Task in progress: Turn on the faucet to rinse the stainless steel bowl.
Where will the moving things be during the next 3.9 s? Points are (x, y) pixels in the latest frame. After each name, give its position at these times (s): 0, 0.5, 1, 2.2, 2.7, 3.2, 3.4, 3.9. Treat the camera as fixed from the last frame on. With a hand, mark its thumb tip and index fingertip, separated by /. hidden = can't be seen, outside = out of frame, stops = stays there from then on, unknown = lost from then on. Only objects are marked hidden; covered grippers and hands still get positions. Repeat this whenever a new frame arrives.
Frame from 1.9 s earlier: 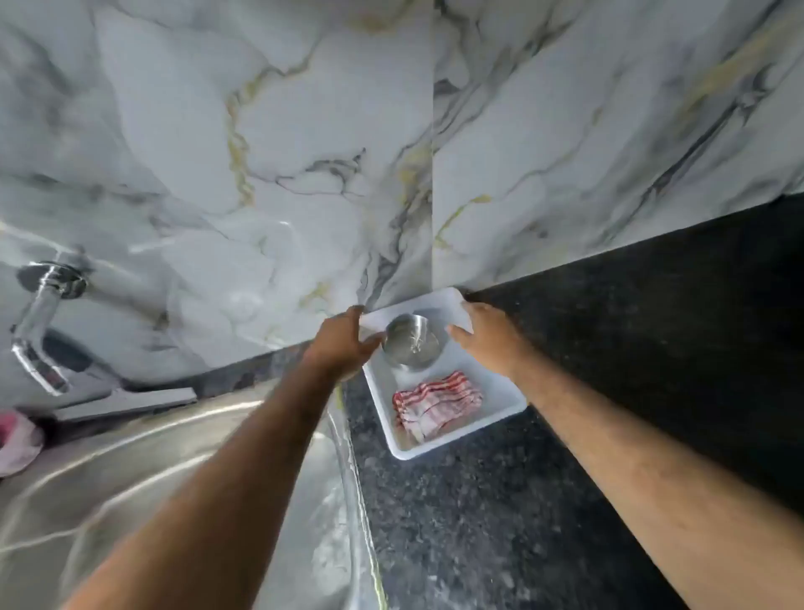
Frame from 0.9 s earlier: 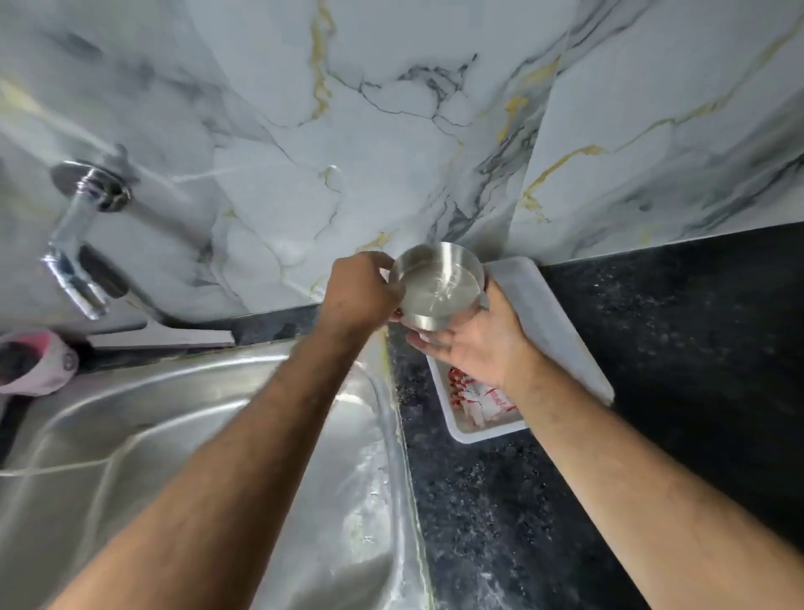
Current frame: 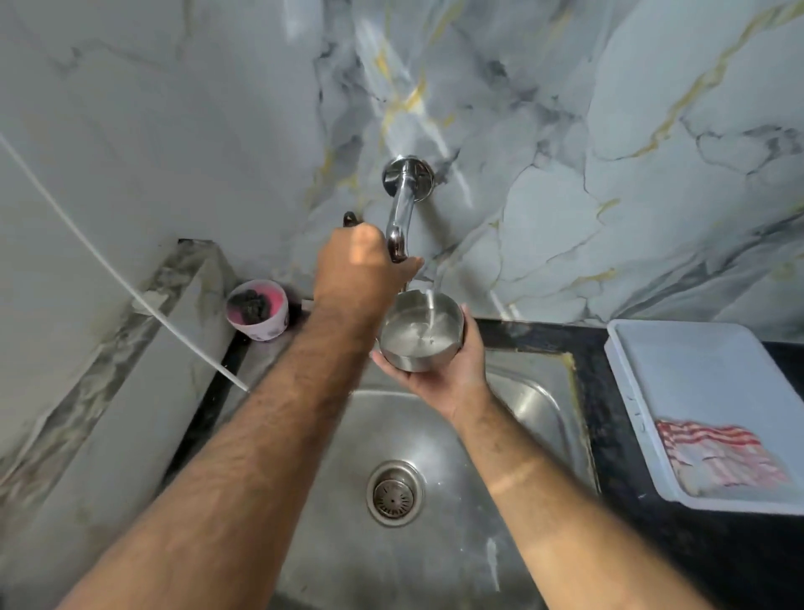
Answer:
stainless steel bowl: (421, 331) (411, 326) (408, 329) (422, 345) (412, 367) (496, 359) (618, 339) outside
red and white striped cloth: (720, 455) (720, 455) (720, 455) (720, 455) (720, 455) (720, 455) (720, 455) (743, 460)
chrome faucet handle: (396, 243) (396, 247) (397, 249) (397, 248) (398, 249) (399, 251) (401, 261) (401, 261)
left hand: (421, 256)/(382, 272) (413, 261)/(390, 268) (421, 264)/(387, 273) (433, 260)/(388, 275) (431, 260)/(390, 273) (433, 268)/(398, 277) (460, 324)/(444, 345) (755, 467)/(753, 429)
right hand: (451, 302)/(397, 311) (441, 299)/(385, 311) (434, 300)/(374, 312) (435, 308)/(404, 318) (395, 397)/(397, 334) (522, 320)/(479, 328) (667, 315)/(568, 312) outside

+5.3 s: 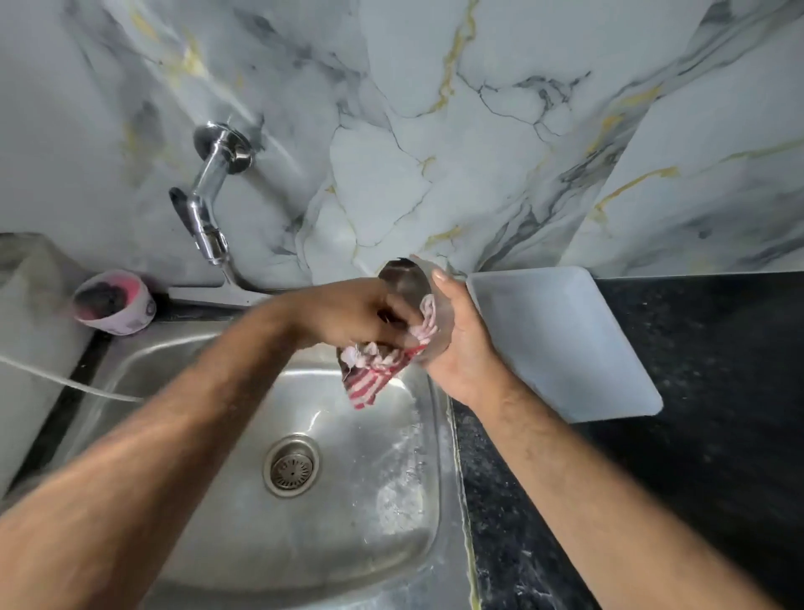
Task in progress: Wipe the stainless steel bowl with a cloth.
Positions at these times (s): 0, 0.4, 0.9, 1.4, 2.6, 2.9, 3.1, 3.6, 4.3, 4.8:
stainless steel bowl: (418, 306) (361, 319) (343, 316) (333, 320) (341, 335) (341, 334) (335, 316) (343, 307) (346, 321) (352, 316)
red and white striped cloth: (387, 353) (364, 324) (338, 290) (320, 308) (279, 317) (292, 289) (269, 299) (274, 287) (297, 291) (316, 292)
left hand: (411, 339)/(410, 349) (342, 343)/(325, 328) (330, 305)/(317, 293) (320, 301)/(313, 312) (290, 304)/(298, 293) (296, 285)/(297, 279) (281, 275)/(286, 275) (283, 267)/(286, 271) (309, 270)/(316, 270) (317, 265)/(329, 271)
right hand: (429, 273)/(393, 278) (361, 275)/(329, 295) (351, 268)/(309, 283) (346, 274)/(299, 282) (367, 322)/(351, 279) (356, 312)/(365, 303) (360, 340)/(363, 296) (383, 306)/(377, 293) (385, 307)/(374, 273) (316, 284)/(363, 276)

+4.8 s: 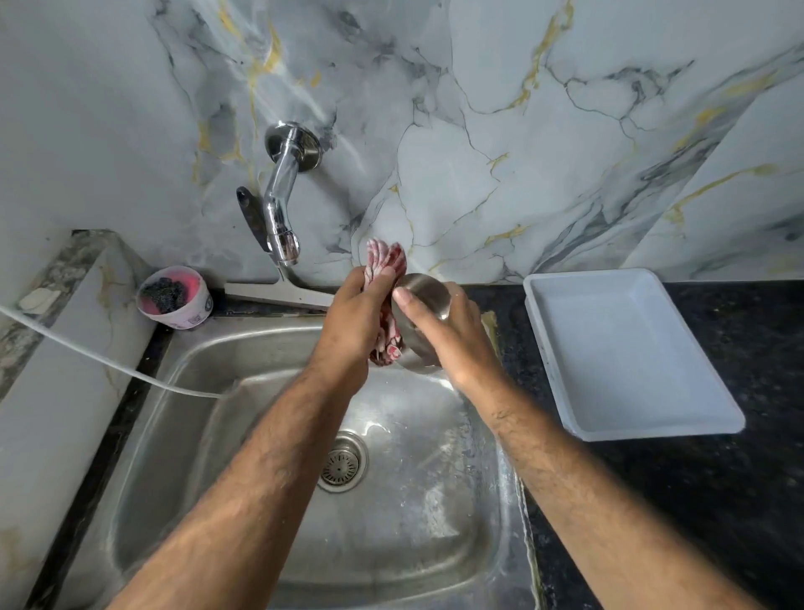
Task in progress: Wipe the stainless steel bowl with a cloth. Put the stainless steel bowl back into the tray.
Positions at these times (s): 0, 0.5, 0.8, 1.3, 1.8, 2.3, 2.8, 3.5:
stainless steel bowl: (421, 321) (454, 303) (464, 326) (510, 300) (545, 280) (600, 319) (607, 319) (618, 320)
red and white striped cloth: (384, 296) (419, 269) (479, 249) (460, 287) (439, 305) (481, 362) (636, 312) (628, 388)
left hand: (389, 268)/(399, 274) (425, 276)/(433, 276) (466, 263)/(471, 238) (478, 300)/(459, 266) (447, 290)/(447, 280) (479, 346)/(488, 339) (626, 343)/(629, 290) (601, 365)/(591, 357)
right hand: (396, 290)/(429, 279) (470, 264)/(416, 282) (473, 269)/(430, 268) (479, 241)/(465, 265) (583, 299)/(579, 279) (637, 342)/(634, 322) (661, 267)/(583, 310) (658, 370)/(671, 391)

